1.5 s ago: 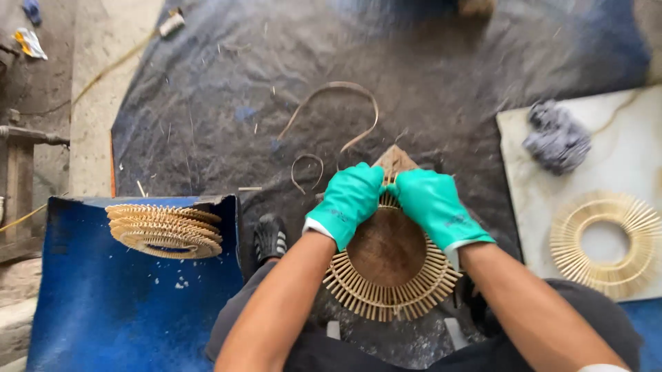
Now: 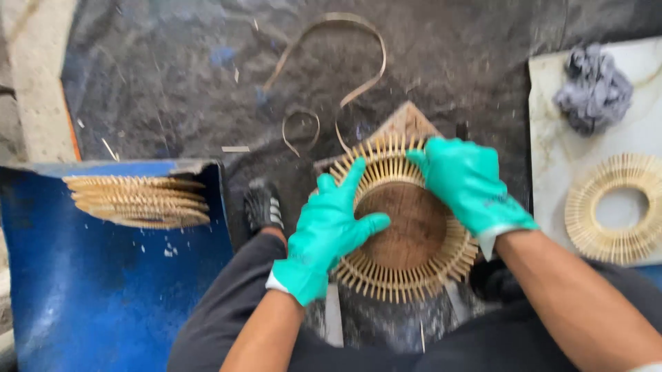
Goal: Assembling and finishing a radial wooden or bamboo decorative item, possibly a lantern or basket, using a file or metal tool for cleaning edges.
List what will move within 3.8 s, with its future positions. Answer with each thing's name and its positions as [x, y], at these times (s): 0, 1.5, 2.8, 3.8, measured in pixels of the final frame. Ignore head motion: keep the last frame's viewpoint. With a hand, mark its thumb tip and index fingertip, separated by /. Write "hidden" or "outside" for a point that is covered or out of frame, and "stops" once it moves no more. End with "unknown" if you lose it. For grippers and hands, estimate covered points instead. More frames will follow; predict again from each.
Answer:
radial bamboo spoke ring: [398, 220] [398, 221] [394, 206] [397, 207]
left hand: [384, 224]/[357, 158] [332, 188]/[346, 166] [339, 182]/[321, 149] [386, 213]/[367, 140]
right hand: [410, 154]/[436, 157] [420, 141]/[446, 146] [562, 108]/[556, 129] [421, 147]/[439, 154]

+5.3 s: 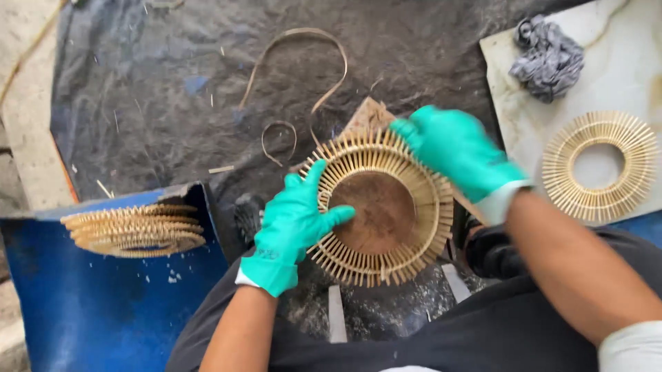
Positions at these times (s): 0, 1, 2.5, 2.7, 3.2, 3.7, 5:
radial bamboo spoke ring: [373, 209] [374, 202] [369, 202] [364, 200] [370, 196] [376, 208] [374, 218]
left hand: [351, 214]/[317, 157] [355, 221]/[313, 155] [309, 186]/[289, 153] [305, 188]/[288, 154] [299, 198]/[289, 186] [346, 215]/[316, 161] [351, 218]/[322, 167]
right hand: [400, 127]/[421, 132] [414, 152]/[432, 164] [450, 103]/[473, 108] [480, 92]/[504, 98] [541, 65]/[563, 77] [526, 64]/[542, 71] [370, 140]/[394, 138]

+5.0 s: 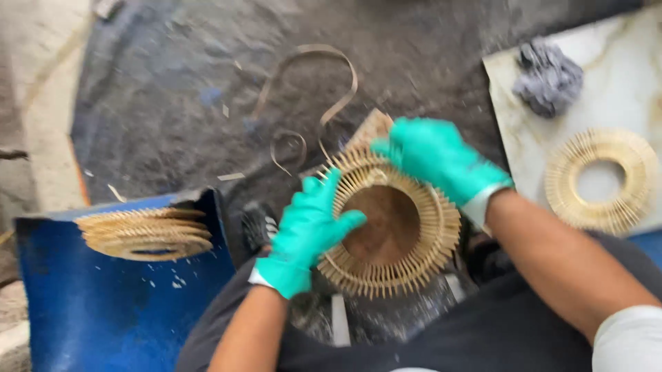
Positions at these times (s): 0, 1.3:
left hand: [360, 221]/[333, 171] [383, 214]/[356, 152]
right hand: [381, 147]/[403, 146] [408, 167]/[430, 172]

